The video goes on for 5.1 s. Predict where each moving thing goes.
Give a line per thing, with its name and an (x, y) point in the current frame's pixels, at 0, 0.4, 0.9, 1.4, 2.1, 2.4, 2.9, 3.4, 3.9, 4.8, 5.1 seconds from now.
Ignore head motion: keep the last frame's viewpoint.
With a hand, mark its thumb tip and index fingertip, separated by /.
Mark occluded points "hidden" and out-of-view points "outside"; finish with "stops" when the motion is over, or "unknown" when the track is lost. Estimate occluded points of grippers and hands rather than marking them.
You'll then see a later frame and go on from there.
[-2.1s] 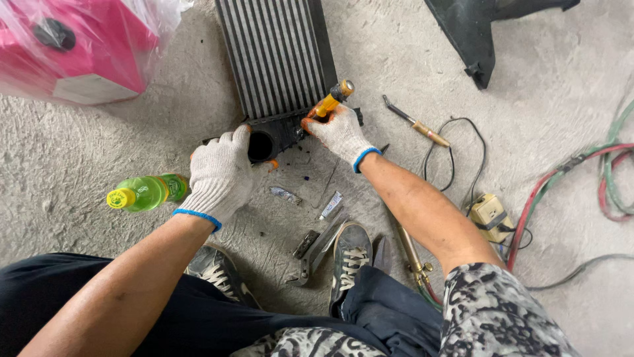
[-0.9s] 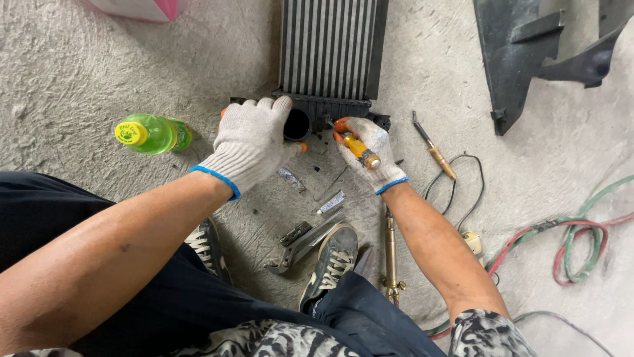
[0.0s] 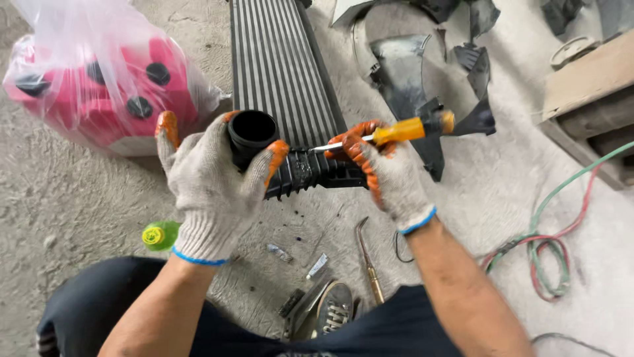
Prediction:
finned intercooler with black plastic ends: (281, 84) (238, 83) (236, 88) (254, 85) (271, 82) (267, 85) (267, 87) (269, 89) (270, 90) (269, 87) (259, 87)
yellow-handled screwdriver: (391, 133) (373, 193) (367, 201) (370, 147) (348, 88) (348, 89) (326, 81) (321, 81) stops
left hand: (284, 142)/(238, 111) (279, 136)/(233, 112) (275, 129)/(225, 107) (273, 131)/(227, 106) (268, 130)/(223, 106) (270, 132)/(225, 108) (271, 130)/(223, 104) (269, 129)/(225, 104) (271, 127)/(225, 104) (271, 129)/(225, 105) (270, 131)/(220, 107)
right hand: (352, 141)/(350, 138) (329, 181)/(337, 169) (321, 183)/(323, 176) (327, 148)/(333, 140) (312, 129)/(322, 115) (312, 120)/(324, 109) (297, 114)/(311, 114) (292, 113)/(307, 110) (294, 121)/(306, 114) (293, 115)/(306, 115) (294, 118)/(309, 119)

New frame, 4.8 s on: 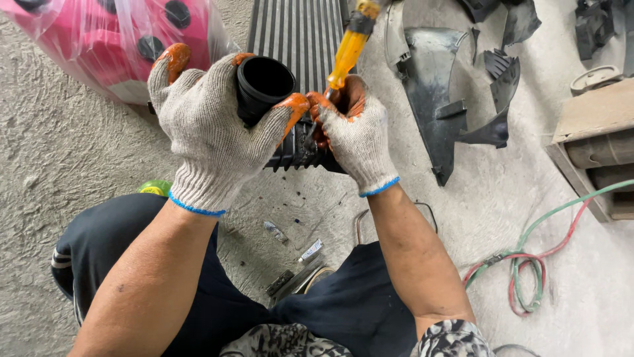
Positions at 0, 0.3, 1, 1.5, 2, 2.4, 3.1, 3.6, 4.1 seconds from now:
finned intercooler with black plastic ends: (300, 55) (289, 54) (275, 50) (273, 52) (294, 56) (332, 62) (336, 62) (334, 59) (327, 52)
yellow-handled screwdriver: (343, 65) (347, 67) (354, 69) (373, 118) (371, 111) (374, 114) (366, 119) (369, 118) (368, 113)
left hand: (294, 101)/(250, 67) (293, 102)/(243, 68) (290, 104)/(238, 70) (293, 106)/(244, 71) (291, 99)/(241, 70) (281, 95)/(246, 69) (289, 95)/(252, 62) (295, 94)/(259, 64) (294, 94)/(257, 68)
right hand: (315, 95)/(327, 97) (315, 98)/(330, 103) (318, 105)/(326, 103) (326, 127)/(338, 115) (326, 122)/(334, 116) (336, 134)/(344, 113) (330, 136)/(338, 117) (332, 134)/(343, 113) (328, 131)/(338, 113)

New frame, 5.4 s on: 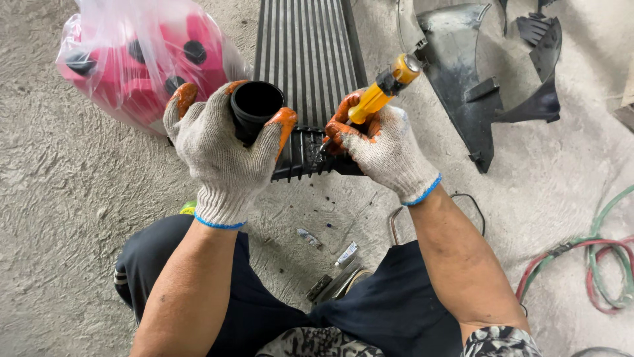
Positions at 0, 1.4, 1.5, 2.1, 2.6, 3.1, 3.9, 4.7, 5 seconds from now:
finned intercooler with black plastic ends: (307, 67) (301, 66) (301, 68) (297, 71) (293, 71) (291, 73) (280, 79) (290, 79) (296, 77)
yellow-handled screwdriver: (369, 103) (371, 111) (364, 117) (374, 116) (373, 104) (374, 113) (368, 125) (357, 117) (353, 120)
left hand: (290, 109)/(250, 94) (288, 113)/(248, 95) (288, 113)/(247, 96) (287, 116)/(244, 96) (287, 116)/(243, 96) (286, 117)/(244, 97) stops
right hand: (332, 129)/(339, 111) (334, 131)/(339, 112) (327, 140)/(335, 119) (336, 136)/(341, 114) (337, 129)/(342, 111) (333, 134)/(337, 119) (328, 150)/(331, 131) (321, 141)/(326, 118) (320, 145)/(326, 116)

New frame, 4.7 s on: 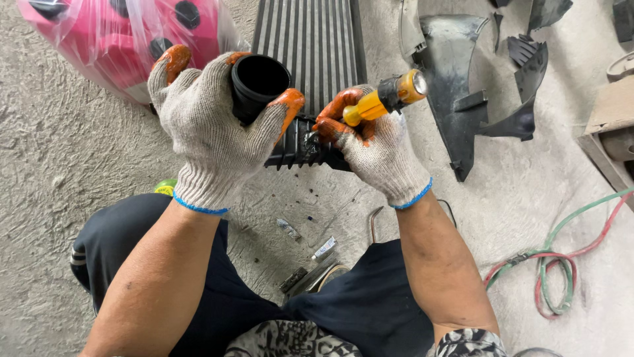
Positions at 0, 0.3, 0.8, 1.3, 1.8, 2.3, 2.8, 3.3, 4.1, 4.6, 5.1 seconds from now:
finned intercooler with black plastic ends: (308, 55) (313, 54) (336, 59) (335, 58) (329, 46) (347, 53) (386, 52) (347, 53) (335, 64) (306, 39) (316, 53)
yellow-handled screwdriver: (367, 108) (363, 111) (364, 107) (373, 106) (400, 127) (410, 143) (477, 85) (457, 64) outside (471, 119) (462, 119)
left hand: (292, 98)/(250, 67) (292, 96)/(250, 71) (290, 93)/(258, 68) (296, 93)/(262, 71) (300, 74)/(261, 52) outside (363, 138)/outside (259, 256)/(229, 221) (278, 226)/(282, 204) (269, 158)/(234, 114) (294, 115)/(262, 93)
right hand: (326, 128)/(334, 104) (326, 132)/(336, 102) (329, 126)/(339, 109) (335, 126)/(347, 102) (351, 121)/(367, 112) (371, 96)/(388, 96) (451, 36)/(470, 42) (427, 18)/(438, 21) outside (460, 102)/(442, 101) (432, 106)/(430, 100)

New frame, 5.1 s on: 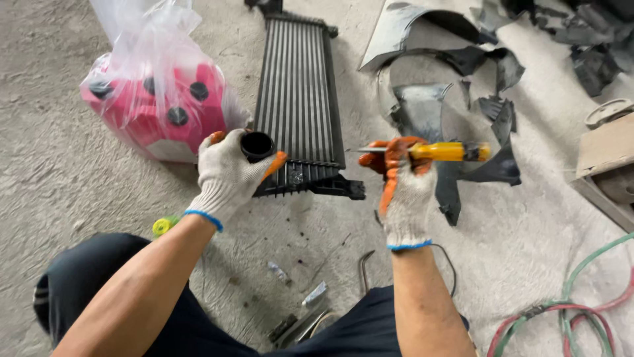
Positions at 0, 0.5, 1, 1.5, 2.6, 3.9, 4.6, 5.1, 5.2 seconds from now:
finned intercooler with black plastic ends: (296, 101) (272, 79) (266, 81) (269, 83) (271, 89) (277, 92) stops
yellow-handled screwdriver: (428, 152) (376, 152) (364, 151) (359, 148) (361, 143) (360, 138) (348, 141) (348, 137) (353, 137)
left hand: (283, 155)/(257, 138) (298, 127)/(264, 121) (298, 128)/(264, 114) (299, 129)/(264, 120) (297, 130)/(262, 118) stops
right hand: (398, 141)/(399, 138) (339, 154)/(351, 147) (328, 156)/(340, 149) (327, 153)/(338, 146) (329, 148)/(337, 143) (328, 151)/(340, 141) (316, 148)/(329, 138) stops

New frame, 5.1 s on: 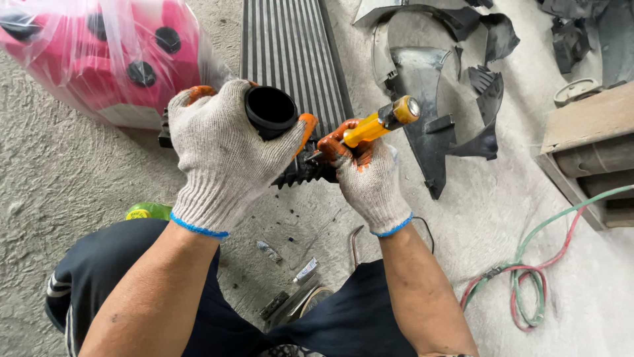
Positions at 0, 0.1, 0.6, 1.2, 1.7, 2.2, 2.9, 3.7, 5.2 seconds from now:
finned intercooler with black plastic ends: (290, 73) (291, 75) (292, 75) (292, 76) (287, 79) (290, 76) (290, 78) (295, 75) (303, 77)
yellow-handled screwdriver: (364, 131) (367, 130) (368, 131) (365, 136) (369, 137) (366, 137) (367, 116) (360, 93) (342, 90)
right hand: (330, 139)/(339, 127) (329, 140)/(338, 129) (329, 142)/(339, 130) (327, 143)/(336, 132) (332, 145)/(341, 131) (331, 144)/(339, 131) (328, 134)/(342, 125) (328, 119)/(337, 116) (323, 115)/(324, 119)

